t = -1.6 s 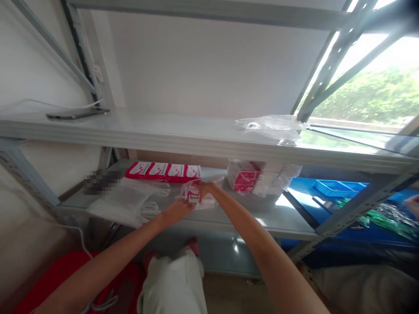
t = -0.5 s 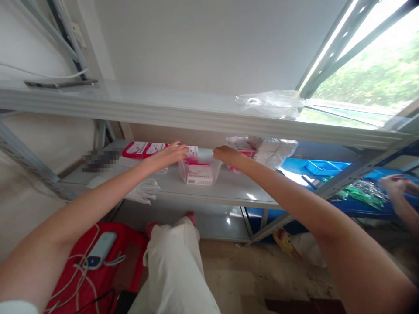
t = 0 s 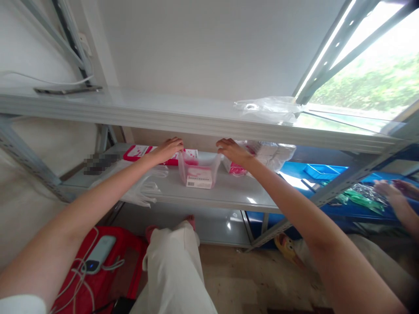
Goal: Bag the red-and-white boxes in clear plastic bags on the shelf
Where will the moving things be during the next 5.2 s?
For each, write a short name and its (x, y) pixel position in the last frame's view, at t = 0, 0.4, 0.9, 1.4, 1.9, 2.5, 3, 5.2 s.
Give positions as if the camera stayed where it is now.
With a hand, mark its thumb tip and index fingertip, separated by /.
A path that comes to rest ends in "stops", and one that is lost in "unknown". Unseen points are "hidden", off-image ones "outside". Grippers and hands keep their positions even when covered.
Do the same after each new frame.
red-and-white box: (199, 176) (199, 176) (197, 177) (197, 177) (197, 178) (198, 185) (197, 184) (188, 187)
clear plastic bag: (199, 172) (198, 171) (197, 173) (197, 174) (197, 174) (198, 181) (197, 181) (186, 187)
left hand: (179, 151)/(182, 154) (182, 148)/(186, 152) (188, 148)/(190, 146) (185, 164)/(184, 157) (188, 158)/(187, 164) (196, 167)/(199, 166) (197, 169)/(192, 166) (187, 197)/(184, 199)
right hand: (225, 152)/(219, 157) (218, 151)/(214, 152) (214, 152)/(210, 155) (212, 166)/(212, 159) (213, 158)/(209, 164) (196, 168)/(194, 169) (201, 163)/(200, 171) (200, 185)/(199, 184)

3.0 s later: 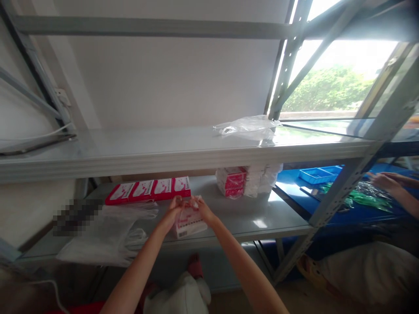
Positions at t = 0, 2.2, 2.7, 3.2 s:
red-and-white box: (191, 223) (181, 228) (186, 249) (219, 182)
clear plastic bag: (190, 219) (180, 227) (185, 247) (217, 181)
left hand: (188, 204)/(182, 201) (181, 243)/(178, 245) (182, 258)/(177, 250) (212, 181)/(210, 177)
right hand: (191, 196)/(191, 206) (194, 222)/(193, 221) (202, 254)/(204, 255) (232, 181)/(230, 179)

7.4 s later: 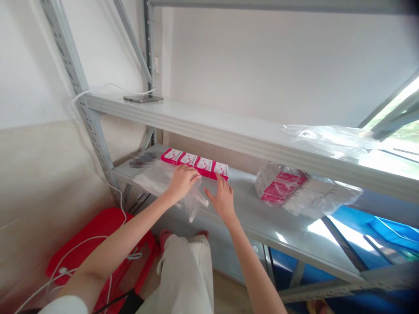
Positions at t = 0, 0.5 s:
clear plastic bag: (188, 194) (211, 206)
left hand: (199, 176)/(199, 178) (218, 187)/(218, 189)
right hand: (210, 188)/(216, 175) (227, 206)/(225, 186)

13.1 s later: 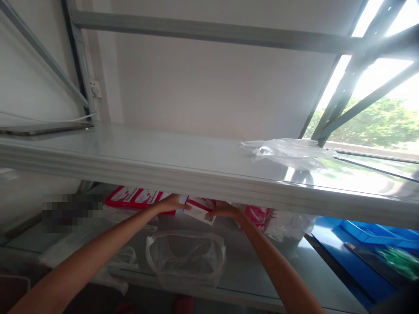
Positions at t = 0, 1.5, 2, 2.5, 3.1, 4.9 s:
red-and-white box: (200, 209) (194, 254) (192, 240) (190, 237) (190, 246) (181, 254)
clear plastic bag: (186, 257) (186, 257) (188, 252) (191, 247) (193, 252) (186, 244)
left hand: (191, 209)/(193, 201) (183, 264)/(187, 244) unknown

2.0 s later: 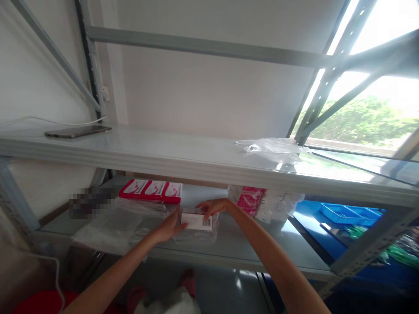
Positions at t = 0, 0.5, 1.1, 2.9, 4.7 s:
red-and-white box: (197, 221) (196, 218) (196, 224) (190, 229) (189, 232)
clear plastic bag: (195, 232) (196, 228) (198, 231) (192, 224) (189, 225)
right hand: (206, 223)/(195, 211) (204, 225)/(194, 208) (216, 229)/(215, 232) (205, 209)/(202, 206) (189, 205)/(185, 214)

